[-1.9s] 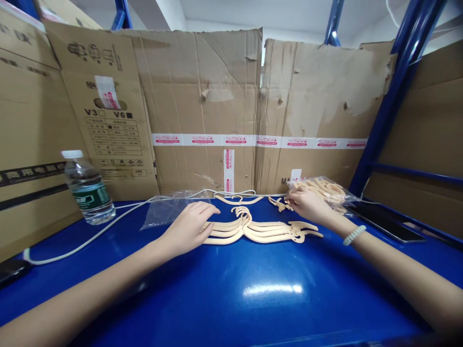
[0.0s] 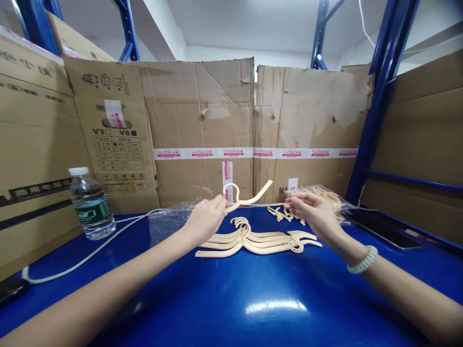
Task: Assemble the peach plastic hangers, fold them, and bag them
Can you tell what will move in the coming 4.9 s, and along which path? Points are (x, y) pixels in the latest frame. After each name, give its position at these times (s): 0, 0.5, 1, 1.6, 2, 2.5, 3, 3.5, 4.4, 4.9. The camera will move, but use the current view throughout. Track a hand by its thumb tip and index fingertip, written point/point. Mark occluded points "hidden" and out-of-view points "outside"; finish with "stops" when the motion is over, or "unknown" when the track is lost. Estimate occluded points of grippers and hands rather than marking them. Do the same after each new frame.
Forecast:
peach plastic hanger: (238, 202) (240, 226) (236, 231) (237, 231) (239, 234) (238, 236) (240, 236) (240, 236) (243, 240) (244, 245)
peach hanger end piece: (292, 200) (280, 203) (288, 219) (285, 222) (281, 226) (282, 227) (286, 220) (287, 219) (304, 243) (310, 251)
left hand: (226, 208)/(227, 208) (219, 239)/(220, 239) (220, 242)/(220, 239) (220, 242)/(220, 239) (220, 245)/(222, 242) (221, 244)/(224, 242) (222, 246)/(227, 243) (222, 246)/(226, 243) (219, 253)/(222, 253) (211, 250)/(211, 257)
right hand: (290, 197)/(290, 196) (284, 218)/(285, 208) (278, 233)/(279, 230) (279, 235)/(282, 235) (276, 239)/(279, 239) (276, 238)/(279, 239) (275, 235)/(281, 232) (275, 232)/(281, 230) (303, 241)/(303, 239) (312, 252)/(312, 250)

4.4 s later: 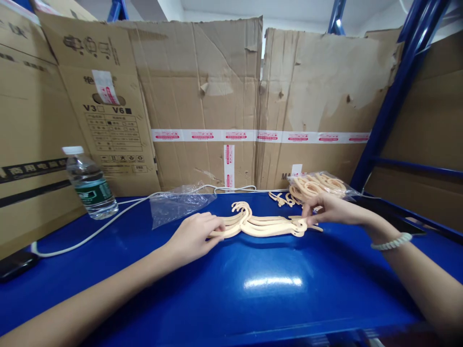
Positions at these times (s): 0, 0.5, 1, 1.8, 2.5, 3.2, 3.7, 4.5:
peach plastic hanger: (245, 226) (245, 226) (247, 216) stops
peach hanger end piece: (305, 227) (310, 235) (305, 223) (306, 226) stops
left hand: (220, 234)/(223, 234) (211, 231)/(211, 238) (214, 226)/(215, 232) (221, 231)/(221, 233) stops
right hand: (305, 224)/(305, 223) (312, 235)/(312, 234) (307, 221)/(305, 223) (296, 198)/(295, 202) (285, 197)/(268, 196) (259, 202)/(258, 198) unknown

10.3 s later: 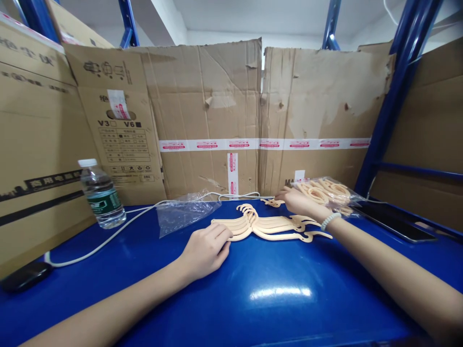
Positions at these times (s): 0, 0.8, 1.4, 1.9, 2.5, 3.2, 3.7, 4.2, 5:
peach plastic hanger: (252, 228) (252, 228) (252, 225) (252, 222) (266, 211) (268, 215) (269, 216) (265, 216) (258, 213)
peach hanger end piece: (315, 235) (315, 235) (310, 225) (309, 223) hidden hidden hidden hidden hidden
peach hanger end piece: (259, 210) (222, 229) (205, 220) (200, 214) (205, 215) (205, 215) (209, 215) (205, 217) (195, 220)
left hand: (228, 241)/(232, 241) (236, 228)/(232, 234) (227, 222)/(220, 226) (222, 219)/(217, 219) (222, 218)/(216, 223) (219, 224)/(215, 226) (220, 224)/(216, 226) (220, 227)/(214, 227) (216, 227)/(209, 227)

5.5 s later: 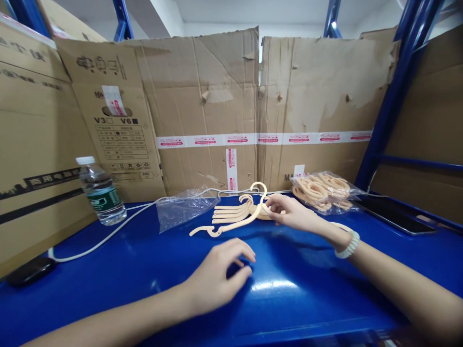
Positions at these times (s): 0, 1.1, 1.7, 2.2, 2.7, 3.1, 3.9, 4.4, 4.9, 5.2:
peach plastic hanger: (258, 211) (256, 228) (254, 221) stops
peach hanger end piece: hidden hidden (316, 218) (306, 222) stops
peach hanger end piece: (205, 230) (194, 243) (198, 236) (199, 230) stops
peach hanger end piece: (275, 197) (275, 197) (275, 197) (275, 197) (275, 197) (275, 197) (275, 197) (272, 195) (276, 186) (234, 214)
left hand: (249, 267)/(255, 265) (250, 273)/(253, 252) (249, 271)/(250, 247) (247, 266)/(249, 245) (246, 263)/(248, 244) (245, 263)/(247, 244) (246, 265)/(252, 248) (246, 265)/(254, 250) (247, 264)/(254, 248) (241, 230)/(244, 229)
right hand: (266, 214)/(265, 213) (270, 235)/(267, 226) (267, 226)/(264, 215) (279, 208)/(276, 208) (305, 215)/(299, 219) (300, 211)/(287, 215) (292, 200)/(281, 198) (279, 205)/(264, 201) (284, 197)/(267, 185) (254, 228)/(242, 210)

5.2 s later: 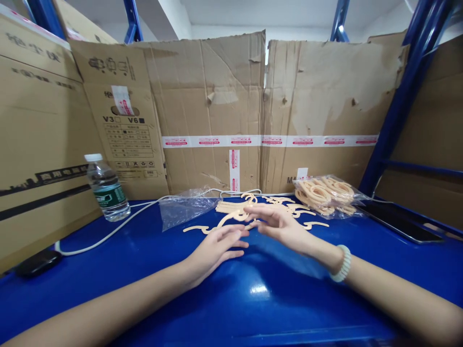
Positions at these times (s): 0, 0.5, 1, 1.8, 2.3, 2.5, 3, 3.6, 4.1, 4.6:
peach plastic hanger: (251, 209) (252, 209) (255, 198) (259, 198) (255, 198) (253, 196) (252, 218) (255, 227) stops
peach hanger end piece: (236, 215) (209, 220) (193, 210) (204, 206) (197, 208) (194, 210) (199, 238) (196, 234) (193, 231) (191, 230)
left hand: (242, 231)/(246, 231) (225, 219)/(224, 225) (213, 211)/(211, 210) (213, 211)/(208, 207) (212, 217)/(206, 215) (210, 214)/(207, 212) (248, 270)/(257, 256) (246, 262)/(246, 241) (232, 240)/(238, 231) (226, 232)/(234, 231)
right hand: (255, 230)/(243, 211) (274, 212)/(267, 211) (274, 207)/(277, 207) (276, 205)/(277, 202) (275, 215)/(273, 210) (274, 210)/(269, 204) (277, 230)/(271, 227) (280, 234)/(276, 230) (290, 236)/(286, 226) (289, 235)/(288, 229)

